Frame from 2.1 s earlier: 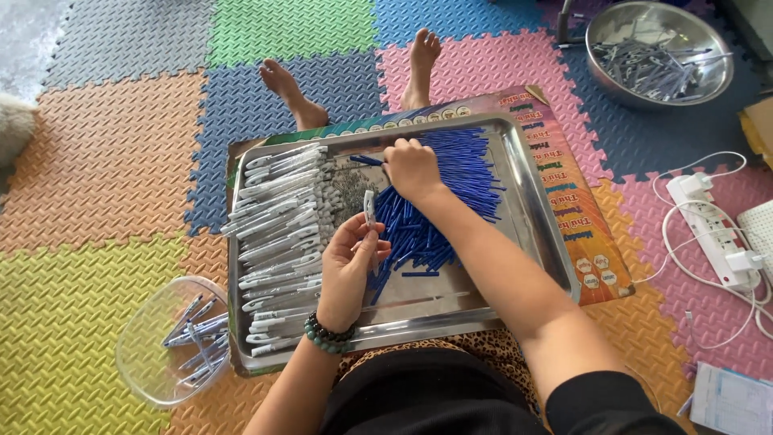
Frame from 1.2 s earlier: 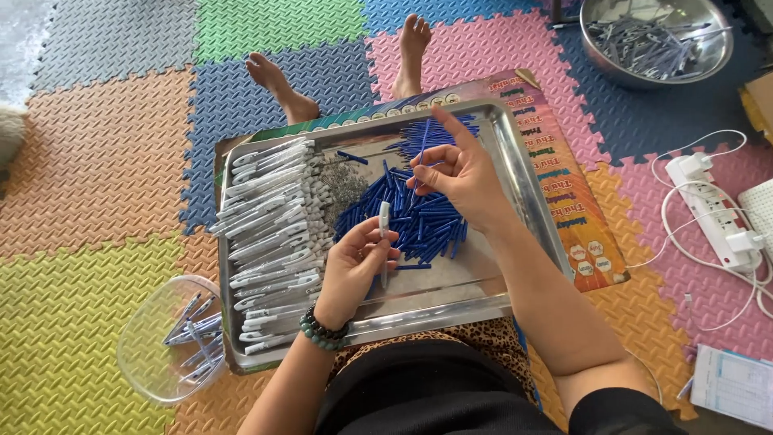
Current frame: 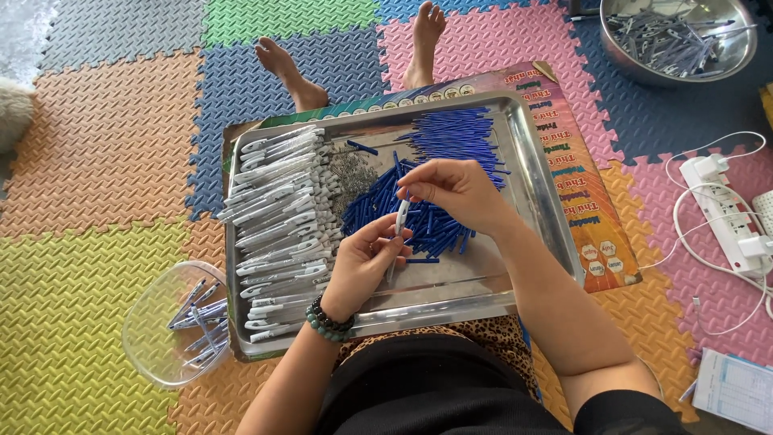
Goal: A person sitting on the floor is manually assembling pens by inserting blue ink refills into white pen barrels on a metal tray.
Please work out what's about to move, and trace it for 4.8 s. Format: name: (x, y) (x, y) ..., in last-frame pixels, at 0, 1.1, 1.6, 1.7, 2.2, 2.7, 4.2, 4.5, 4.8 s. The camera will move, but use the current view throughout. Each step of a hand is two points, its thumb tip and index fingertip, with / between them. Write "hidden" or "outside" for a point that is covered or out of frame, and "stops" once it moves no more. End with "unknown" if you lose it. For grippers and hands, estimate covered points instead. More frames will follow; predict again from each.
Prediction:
short blue plastic tube: hidden (419, 171) (412, 188) (410, 190) (410, 191) (407, 198) hidden hidden hidden
left hand: (399, 242)/(400, 213) (395, 239)/(398, 215) (397, 241)/(401, 215) (397, 241)/(401, 216) (398, 239)/(402, 215) (396, 239)/(399, 215) (207, 284)/(199, 271) (296, 292)/(302, 273) (295, 289)/(302, 274)
right hand: (412, 187)/(402, 179) (419, 175)/(414, 149) (420, 172)/(411, 162) (418, 176)/(413, 167) (418, 177)/(414, 173) (412, 192)/(411, 194) (440, 174)/(443, 175) (440, 169)/(443, 168) (432, 169)/(434, 165)

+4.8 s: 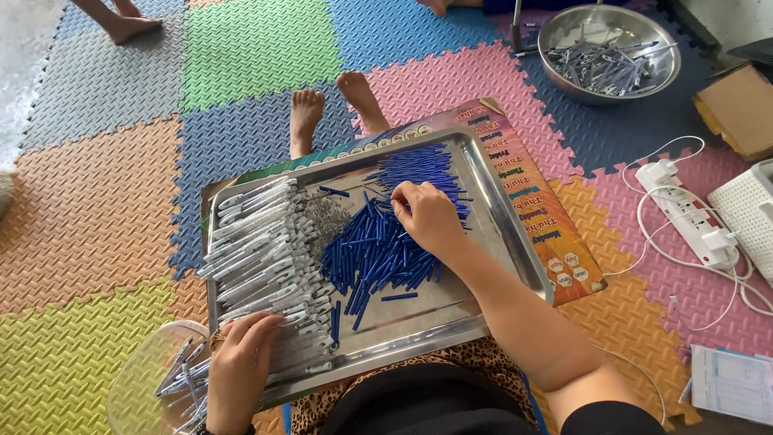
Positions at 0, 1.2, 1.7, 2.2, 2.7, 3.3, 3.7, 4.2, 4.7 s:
white pen barrel: hidden (308, 242) (354, 260) (366, 265) (365, 262) (365, 265) (370, 273) stops
thin blue ink refill: hidden hidden hidden hidden (403, 180) (397, 190) (398, 203) (402, 205) (383, 238)
left hand: (273, 336)/(280, 320) (304, 238)/(296, 219) (347, 251)/(348, 232) (362, 258)/(364, 235) (361, 257)/(362, 233) (361, 257)/(362, 235) (372, 265)/(374, 242) (375, 269)/(378, 245) (375, 269)/(380, 245)
right hand: (397, 204)/(398, 200) (393, 188)/(394, 190) (373, 193)/(371, 186) (365, 220)/(362, 210) (420, 192)/(426, 192) (427, 156)/(423, 164) (418, 164)/(416, 170) (418, 161)/(414, 166) (390, 197)/(381, 198)

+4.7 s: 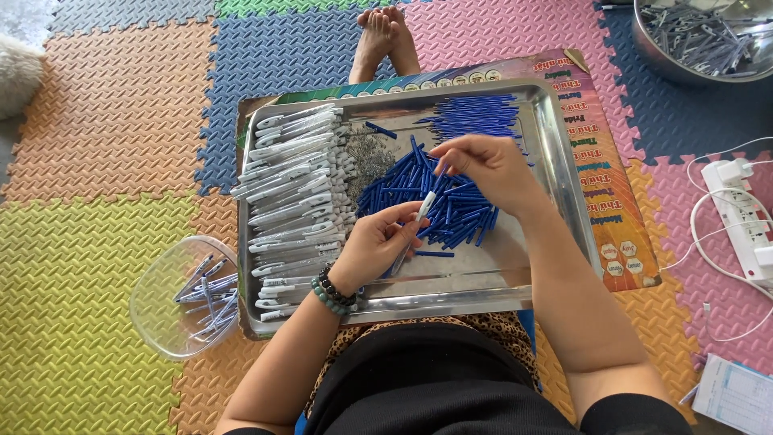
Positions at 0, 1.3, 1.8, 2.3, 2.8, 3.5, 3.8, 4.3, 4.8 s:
white pen barrel: (413, 231) (409, 229) (409, 228) (408, 228) (409, 231) (306, 209) (143, 250) hidden hidden
short blue plastic tube: hidden (435, 169) (428, 176) (422, 184) hidden hidden hidden hidden hidden
left hand: (415, 226)/(423, 202) (410, 224)/(417, 201) (408, 223)/(414, 198) (406, 221)/(413, 197) (408, 222)/(415, 201) (300, 208)/(296, 180) (147, 258)/(136, 241) (253, 268)/(247, 250) (296, 266)/(294, 245)
right hand: (447, 152)/(435, 151) (439, 169)/(437, 152) (432, 167)/(429, 163) (427, 178)/(422, 177) (428, 183)/(422, 181) (426, 162)/(427, 158) (413, 168)/(411, 163) (382, 159)/(389, 158) (418, 165)/(420, 160)

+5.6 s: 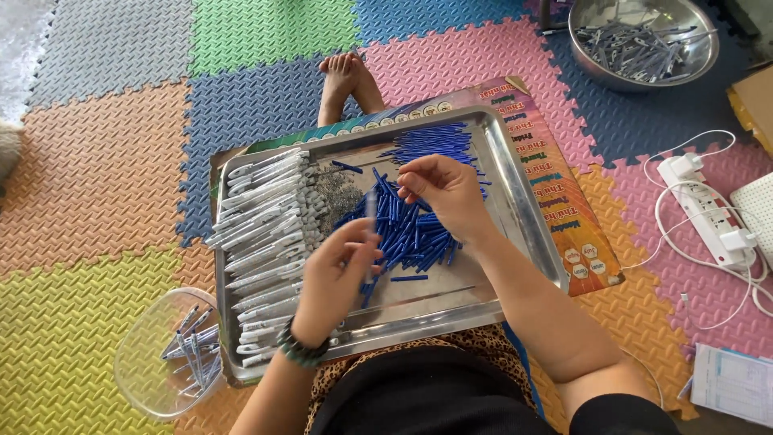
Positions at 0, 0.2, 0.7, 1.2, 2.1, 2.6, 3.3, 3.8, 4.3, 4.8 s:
white pen barrel: (370, 236) (390, 231) (368, 236) (383, 255) (389, 264) stops
thin blue ink refill: hidden hidden hidden hidden hidden hidden (412, 180) (409, 205) hidden hidden
left hand: (370, 245)/(371, 220) (391, 248)/(389, 217) (373, 235)/(357, 226) (383, 242)/(382, 219) (387, 248)/(389, 220) (380, 243)/(377, 210) (374, 241)/(375, 211) (381, 245)/(386, 217) (379, 245)/(378, 210) (382, 246)/(385, 218)
right hand: (406, 178)/(403, 170) (419, 172)/(415, 163) (392, 216)/(389, 212) (400, 197)/(401, 189) (394, 215)/(392, 217) (450, 187)/(449, 184) (433, 163)/(434, 169) (424, 178)/(424, 180) (409, 217)/(410, 212) (406, 213)/(400, 213)

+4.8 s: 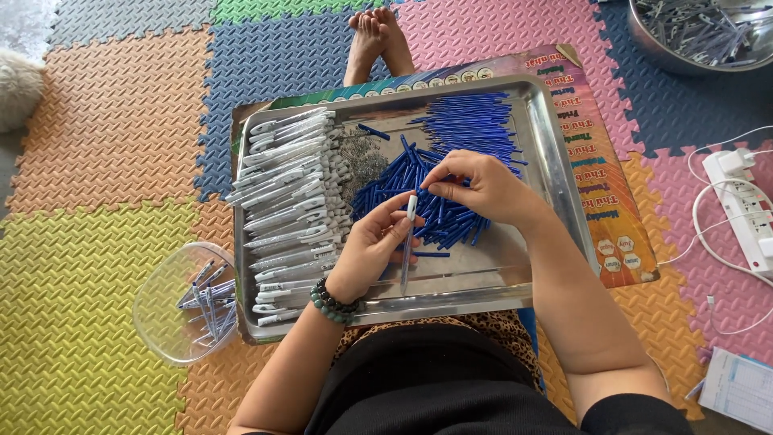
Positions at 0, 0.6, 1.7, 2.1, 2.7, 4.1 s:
white pen barrel: (408, 242) (411, 246) (410, 241) (410, 242) (310, 233) hidden
left hand: (405, 219)/(410, 191) (414, 226)/(420, 200) (408, 220)/(415, 200) (408, 219)/(415, 203) (302, 222)/(302, 193) (292, 209)/(293, 198)
right hand: (433, 187)/(427, 187) (432, 195)/(428, 197) (424, 185)/(420, 189) (422, 192)/(417, 194) (430, 159)/(429, 156) (392, 155)/(392, 152)

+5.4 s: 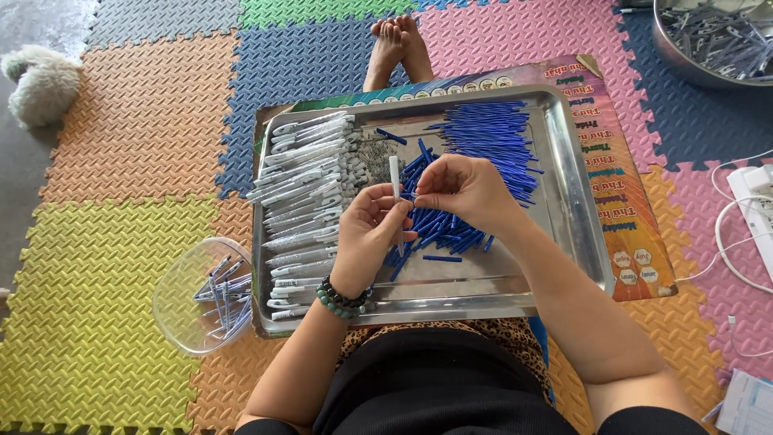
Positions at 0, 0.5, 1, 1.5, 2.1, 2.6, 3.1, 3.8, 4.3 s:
white pen barrel: (397, 203) (397, 204) (410, 219) (403, 217) (409, 224) (413, 228) (415, 230) (404, 222) (412, 225)
left hand: (404, 206)/(400, 186) (400, 206)/(399, 185) (412, 224)/(416, 201) (404, 218)/(407, 197) (413, 224)/(413, 201) (418, 229)/(420, 208) (420, 236)/(424, 212) (400, 221)/(404, 195) (413, 225)/(414, 198)
right hand: (418, 202)/(420, 185) (429, 166)/(429, 147) (426, 176)/(428, 169) (465, 156)/(464, 157) (454, 159)/(448, 159) (443, 172)/(435, 173) (451, 153)/(459, 122) (444, 173)/(433, 153) (452, 163)/(446, 128)

